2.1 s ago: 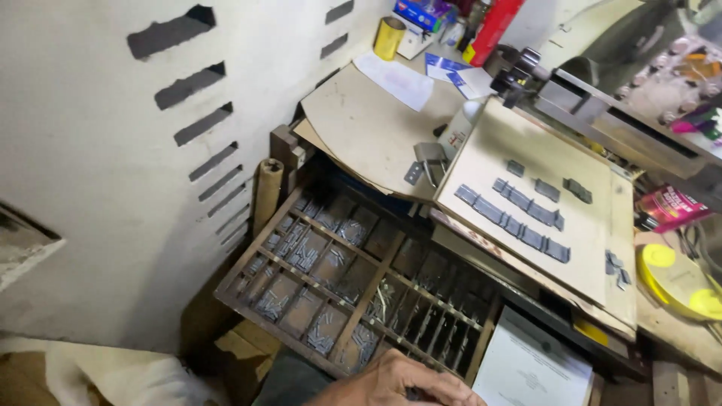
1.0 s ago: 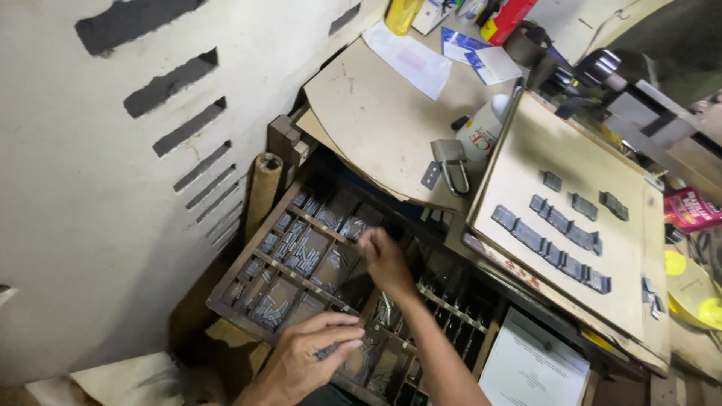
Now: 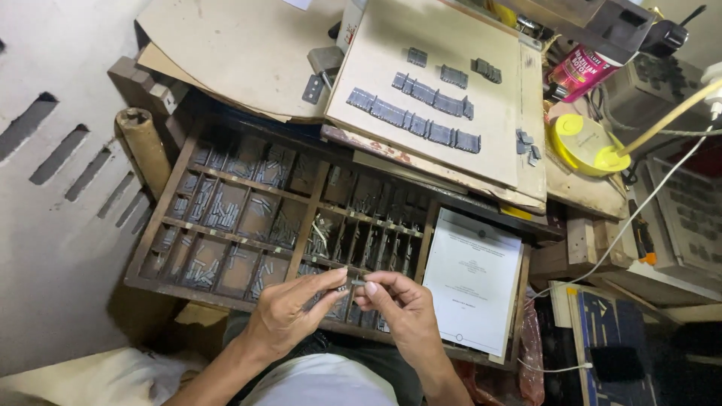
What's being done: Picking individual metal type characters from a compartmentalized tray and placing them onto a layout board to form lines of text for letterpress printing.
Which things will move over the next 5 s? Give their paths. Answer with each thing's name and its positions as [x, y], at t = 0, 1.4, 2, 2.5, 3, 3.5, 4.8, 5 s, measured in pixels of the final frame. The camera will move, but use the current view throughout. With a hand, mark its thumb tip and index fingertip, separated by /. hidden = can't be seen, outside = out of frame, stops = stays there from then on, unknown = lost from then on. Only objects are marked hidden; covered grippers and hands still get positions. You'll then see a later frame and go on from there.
small bunch of metal type: [340, 289] [351, 306] hidden hidden [396, 313] [398, 316] [242, 319] [228, 313]
left hand: [343, 300]/[343, 271] [354, 312]/[360, 286] [373, 330]/[387, 306] [385, 331]/[403, 312] [396, 320]/[399, 303] [399, 322]/[405, 301] [266, 305]/[274, 290] [261, 295]/[265, 284]
right hand: [368, 288]/[361, 280] [368, 306]/[354, 292] [386, 321]/[374, 301] [398, 324]/[393, 312] [407, 325]/[404, 315] [407, 325]/[404, 315] [226, 216]/[224, 214] [294, 242]/[291, 232]

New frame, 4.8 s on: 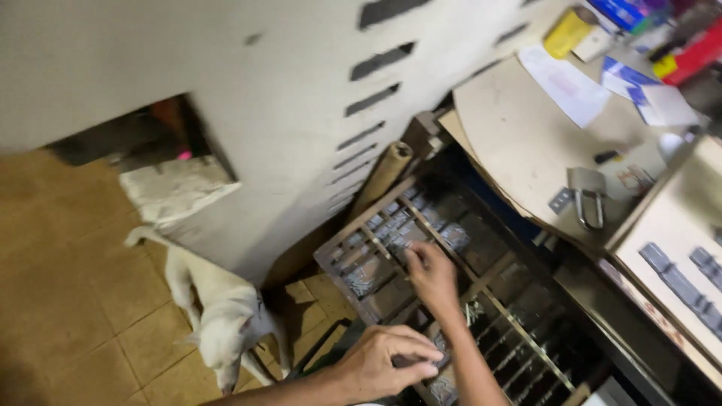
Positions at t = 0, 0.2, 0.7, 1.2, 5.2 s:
small bunch of metal type: [404, 361] [396, 347] [490, 395] hidden hidden
single metal type piece: hidden [446, 311] [502, 399] hidden hidden
left hand: [433, 366]/[442, 355] [431, 352]/[437, 345] outside/[504, 388] outside/[507, 405] unknown
right hand: [410, 254]/[407, 251] [454, 313]/[454, 302] outside/[509, 394] outside/[489, 400] outside

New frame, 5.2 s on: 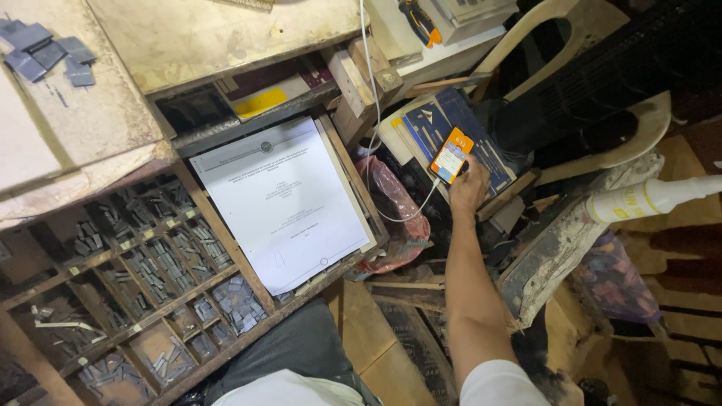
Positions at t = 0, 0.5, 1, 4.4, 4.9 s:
small bunch of metal type: hidden hidden [173, 374] outside outside
right hand: [469, 173]/[468, 156] [333, 256]/[329, 257] [240, 350]/[231, 343] outside outside

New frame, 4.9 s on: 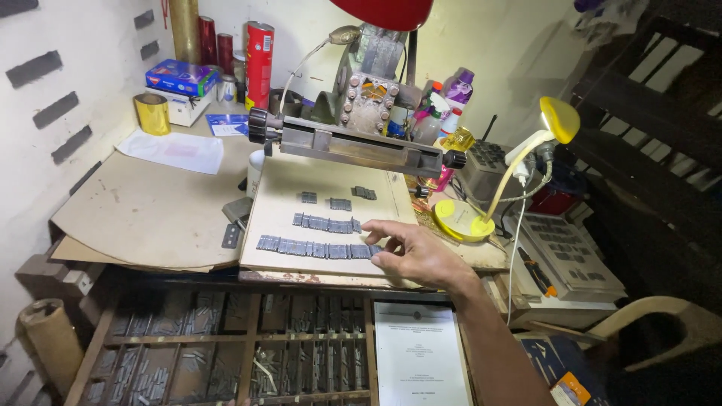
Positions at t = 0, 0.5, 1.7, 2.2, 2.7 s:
long line of metal type: [318, 249] [318, 249] [318, 249] [325, 249] [300, 247]
right hand: [375, 258]/[363, 227] [387, 247]/[371, 218] [371, 255]/[359, 235] [363, 257]/[350, 234] [350, 253]/[351, 246]

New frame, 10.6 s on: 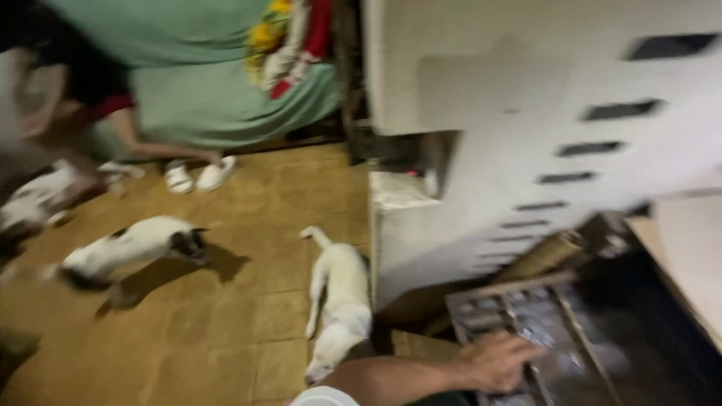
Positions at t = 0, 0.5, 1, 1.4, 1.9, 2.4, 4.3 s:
left hand: [516, 372]/[544, 351] [477, 302]/[498, 280] [470, 293]/[486, 274] [476, 293]/[490, 270] [471, 300]/[486, 273] [479, 300]/[487, 272] [452, 283]/[451, 268]

